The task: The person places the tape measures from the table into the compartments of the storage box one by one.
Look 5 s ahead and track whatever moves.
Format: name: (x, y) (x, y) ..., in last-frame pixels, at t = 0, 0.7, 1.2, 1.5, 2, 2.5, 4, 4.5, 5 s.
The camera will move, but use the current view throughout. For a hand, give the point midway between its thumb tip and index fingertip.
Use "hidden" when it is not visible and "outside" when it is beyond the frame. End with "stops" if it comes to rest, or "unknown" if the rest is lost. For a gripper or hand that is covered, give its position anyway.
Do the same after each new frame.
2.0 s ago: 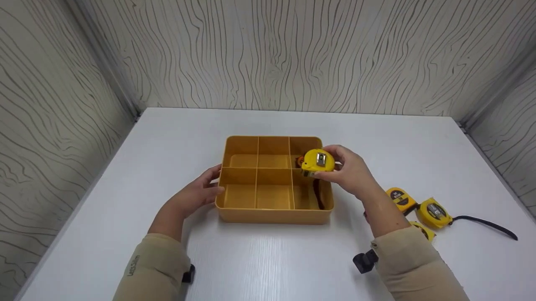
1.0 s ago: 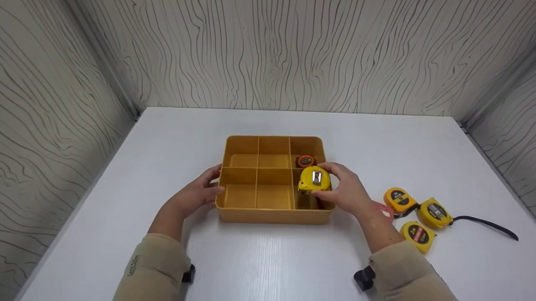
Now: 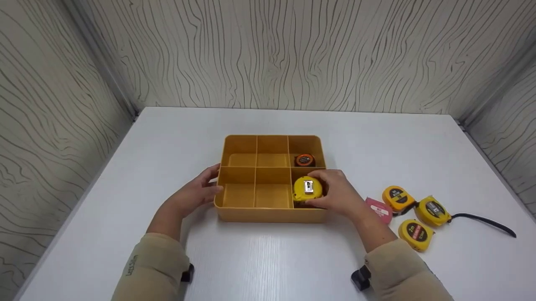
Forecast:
pink tape measure: (379, 212) (379, 212) (379, 212) (379, 212) (379, 212) (379, 212) (376, 211) (374, 206) (371, 190)
right hand: (312, 196) (318, 187) (329, 178) (341, 175) (368, 179) (380, 192) (378, 217) (376, 211) (376, 196)

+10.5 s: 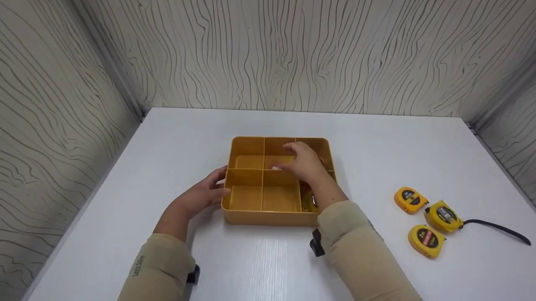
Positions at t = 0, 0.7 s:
right hand: (286, 163) (297, 153)

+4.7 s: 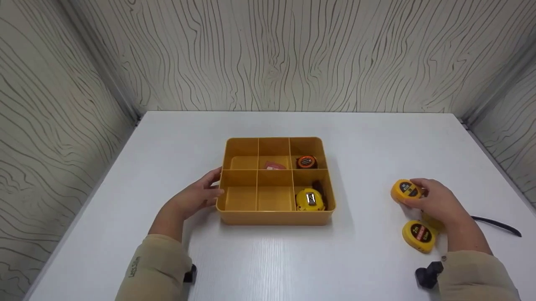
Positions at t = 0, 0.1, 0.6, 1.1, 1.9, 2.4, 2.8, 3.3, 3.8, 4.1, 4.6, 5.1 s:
orange-yellow tape measure with black label: (407, 191) (407, 190) (398, 176) (384, 168) (342, 164) (313, 168) (293, 175) (276, 186) (273, 191) (274, 193) (279, 199) (279, 199)
right hand: (411, 198) (411, 195) (404, 182) (389, 175) (348, 172) (318, 176) (298, 184) (282, 194) (280, 199) (281, 200) (282, 198) (285, 192)

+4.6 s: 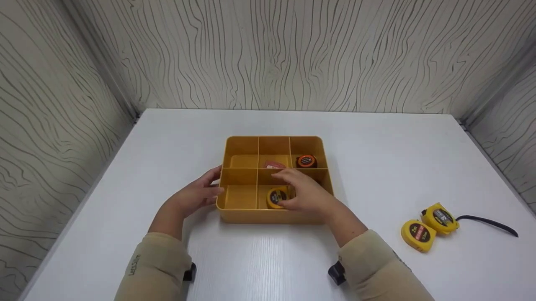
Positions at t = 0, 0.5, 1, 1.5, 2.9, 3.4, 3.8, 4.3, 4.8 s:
right hand: (282, 197) (285, 191) (317, 176) (374, 170) (451, 201) (446, 218) (443, 224) (440, 220) (439, 218)

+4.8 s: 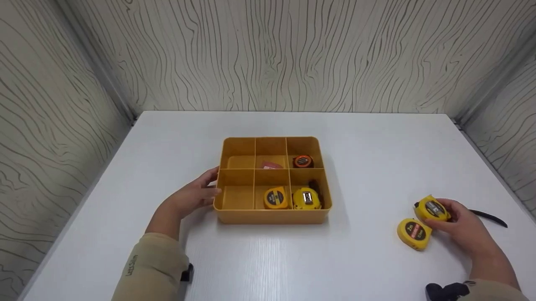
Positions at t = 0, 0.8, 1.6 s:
yellow tape measure with black strap: (432, 211) (421, 184) (378, 152)
right hand: (434, 216) (424, 191) (384, 161)

